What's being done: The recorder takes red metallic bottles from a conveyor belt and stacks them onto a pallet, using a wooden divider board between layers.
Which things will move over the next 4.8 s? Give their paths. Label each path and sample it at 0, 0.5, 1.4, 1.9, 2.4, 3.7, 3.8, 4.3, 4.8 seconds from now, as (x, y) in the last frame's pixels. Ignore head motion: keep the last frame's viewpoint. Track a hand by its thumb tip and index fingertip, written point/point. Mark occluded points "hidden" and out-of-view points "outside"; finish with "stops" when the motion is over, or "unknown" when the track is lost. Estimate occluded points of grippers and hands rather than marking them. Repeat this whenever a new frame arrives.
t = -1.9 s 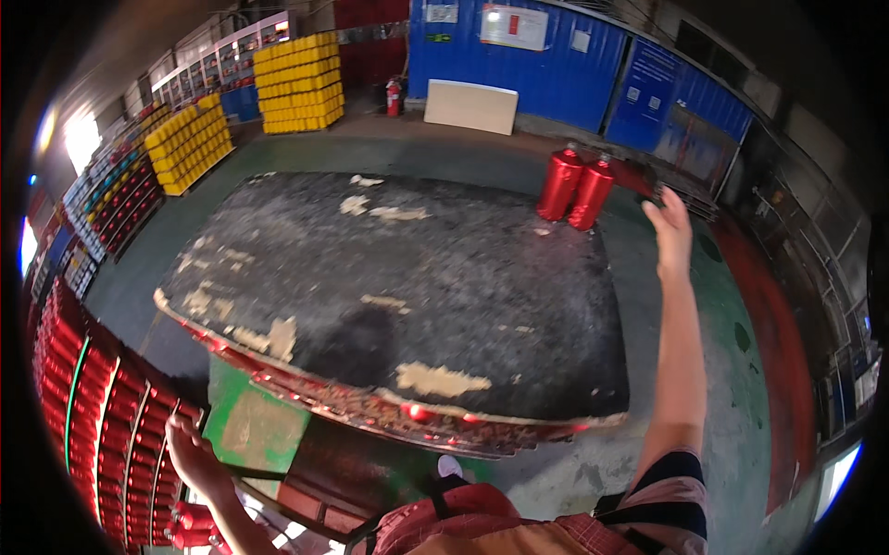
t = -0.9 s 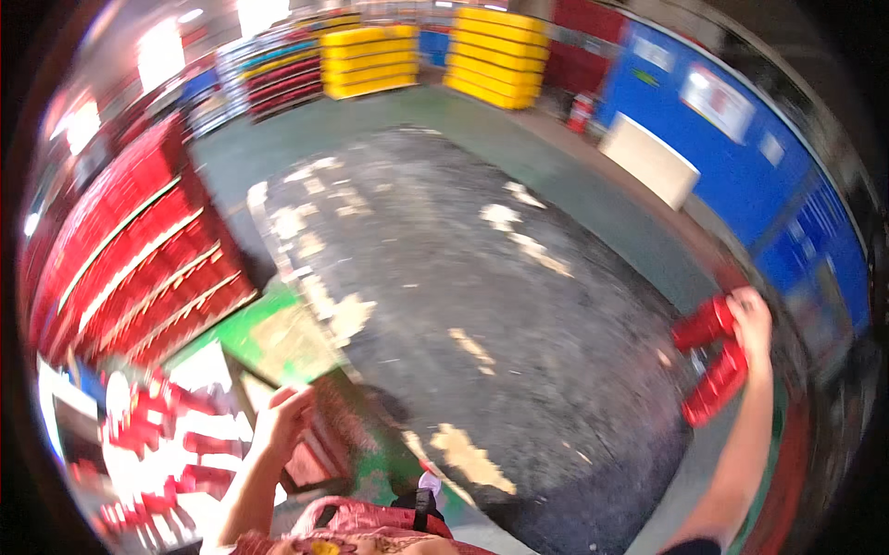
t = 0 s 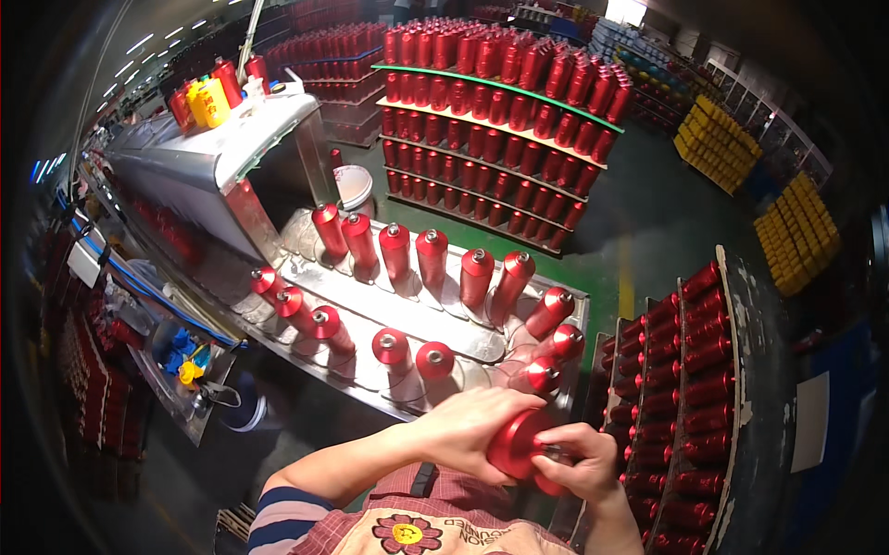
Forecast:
red metallic bottle: (518, 444) (259, 390) (259, 295) (318, 325) (425, 361) hidden hidden hidden hidden
red metallic bottle: (551, 475) (433, 430) (388, 364) (374, 341) (464, 382) hidden hidden hidden hidden
worn black wooden divider board: (753, 402) (753, 402) (753, 402) (753, 402) (753, 402) (751, 548) (747, 500) (744, 505) (727, 517)
left hand: (510, 480)/(542, 402) (259, 381)/(238, 341) (269, 300)/(246, 280) (311, 324)/(313, 303) (362, 343)/(367, 325) (696, 326)/(693, 330) (712, 320)/(708, 326) (714, 341)/(709, 340) (742, 419)/(741, 414)
right hand: (534, 462)/(543, 440) (438, 429)/(432, 405) (268, 282)/(268, 272) (366, 336)/(379, 318) (416, 351)/(424, 340) outside outside outside outside

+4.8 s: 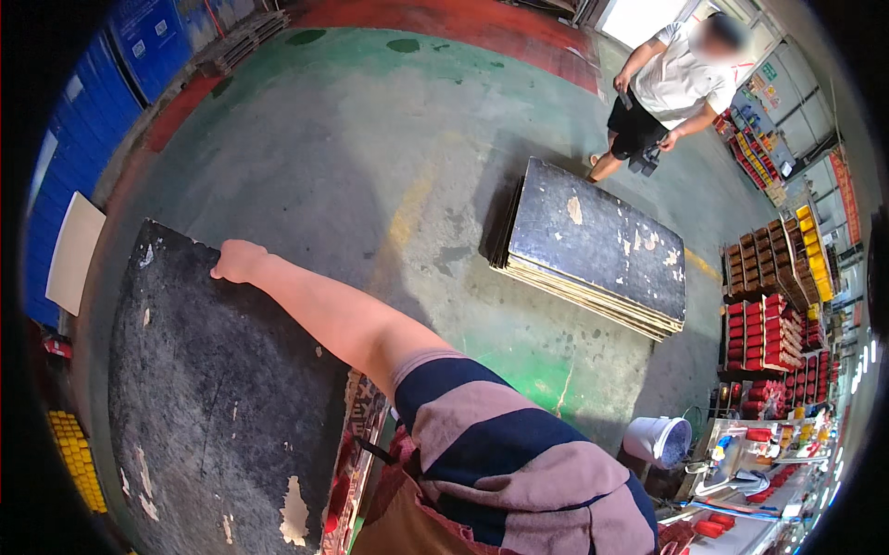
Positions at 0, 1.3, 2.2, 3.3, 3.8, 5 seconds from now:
worn black wooden divider board: (222, 402) (232, 431) (207, 446) (180, 434) stops
left hand: (214, 512)/(207, 505) outside outside outside outside unknown
right hand: (213, 276)/(227, 264) (224, 268)/(228, 245) (247, 275)/(235, 250) outside outside (516, 539)/(502, 543)

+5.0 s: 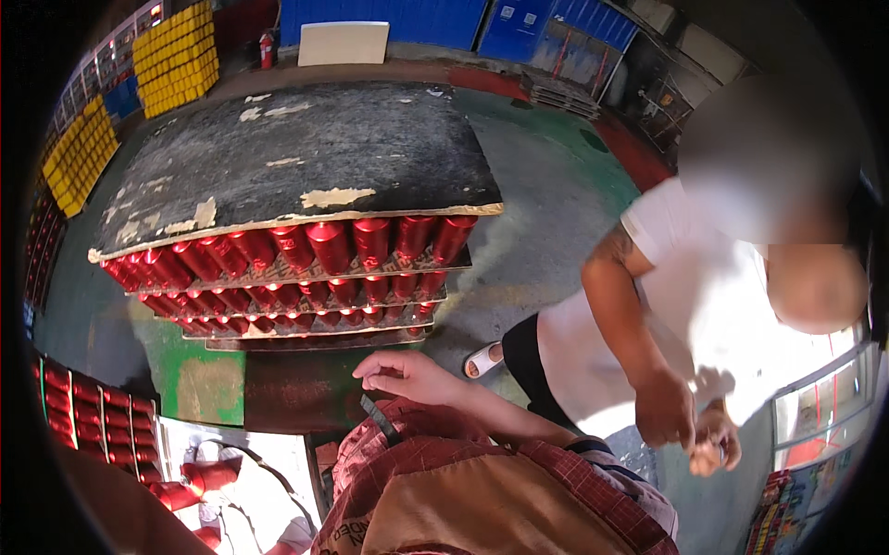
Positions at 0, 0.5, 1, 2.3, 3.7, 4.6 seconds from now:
right hand: (368, 388)/(355, 380) (342, 378)/(330, 372) (331, 384)/(321, 377) (327, 401)/(319, 399) (350, 391)/(345, 393) (349, 396)/(346, 398)

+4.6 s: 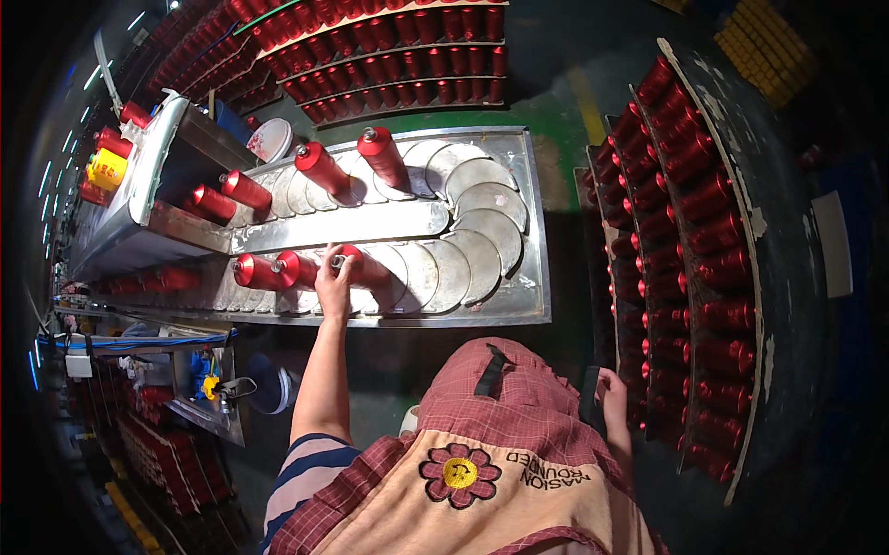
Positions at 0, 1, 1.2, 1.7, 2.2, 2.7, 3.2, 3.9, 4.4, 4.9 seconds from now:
red metallic bottle: hidden hidden hidden (255, 279) (255, 279) (255, 279) (255, 279) (324, 265) (388, 258) (547, 279)
left hand: (350, 259)/(340, 249) (369, 258)/(351, 240) (381, 256)/(371, 241) (377, 237)/(417, 219) unknown
right hand: (596, 378)/(592, 372) (597, 384)/(594, 378) (598, 383)/(595, 377) (600, 383)/(598, 375) (610, 372)/(609, 361) (642, 340)/(640, 303) (640, 330)/(632, 317) (633, 351)/(629, 338) (607, 348)/(609, 328) (557, 351)/(594, 288)

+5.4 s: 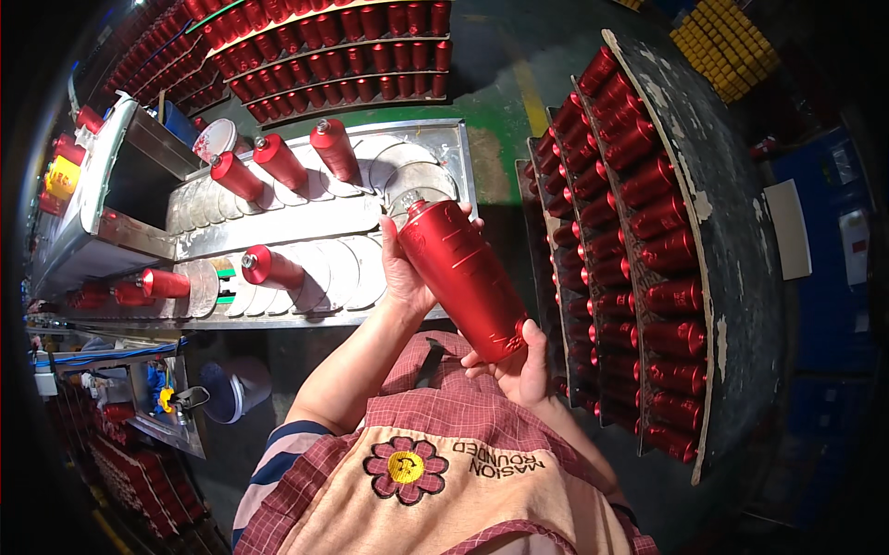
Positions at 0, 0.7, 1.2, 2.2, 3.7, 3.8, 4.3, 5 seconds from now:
red metallic bottle: (464, 277) (400, 192) (406, 167) (268, 175) (268, 175) (268, 175) (268, 175) hidden
red metallic bottle: (165, 284) (165, 284) (165, 284) (165, 284) (414, 274) (402, 270) (371, 241) (124, 217)
red metallic bottle: hidden (254, 269) (254, 269) (254, 269) (254, 269) (254, 269) (254, 269) (379, 271)
left hand: (386, 214)/(450, 202) (410, 158)/(404, 154) (418, 140)/(401, 134) (221, 159)/(217, 149) (373, 219)/(401, 220) (360, 220)/(379, 217) (394, 234)/(383, 213) (323, 252)/(311, 229)
right hand: (536, 319)/(475, 319) (541, 332)/(537, 319) (551, 351)/(548, 341) (550, 363)/(552, 351) (471, 325)/(482, 284) (479, 322)/(490, 285) (530, 325)/(534, 305) (546, 345)/(550, 326)

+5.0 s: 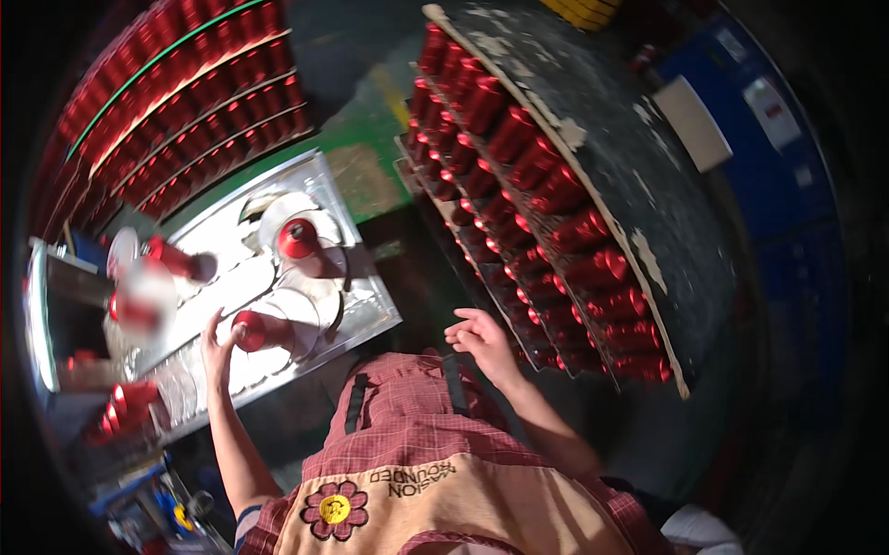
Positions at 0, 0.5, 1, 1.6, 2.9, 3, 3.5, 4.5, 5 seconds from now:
red metallic bottle: (263, 332) (330, 306) (331, 256) (80, 355) stops
left hand: (234, 326)/(219, 309) (281, 290)/(277, 275) (298, 251)/(281, 234) (213, 366)/(204, 361) (187, 364)/(194, 361) (181, 372)/(186, 369) (201, 335)/(191, 333) (189, 340)/(181, 337) (213, 337)/(202, 328)
right hand: (459, 332)/(456, 312) (487, 341)/(486, 324) (499, 348)/(498, 333) (460, 319)/(453, 305) (419, 312)/(413, 301) (421, 311)/(415, 301) (439, 311)/(434, 299) (428, 311)/(424, 300) (467, 363)/(463, 368)

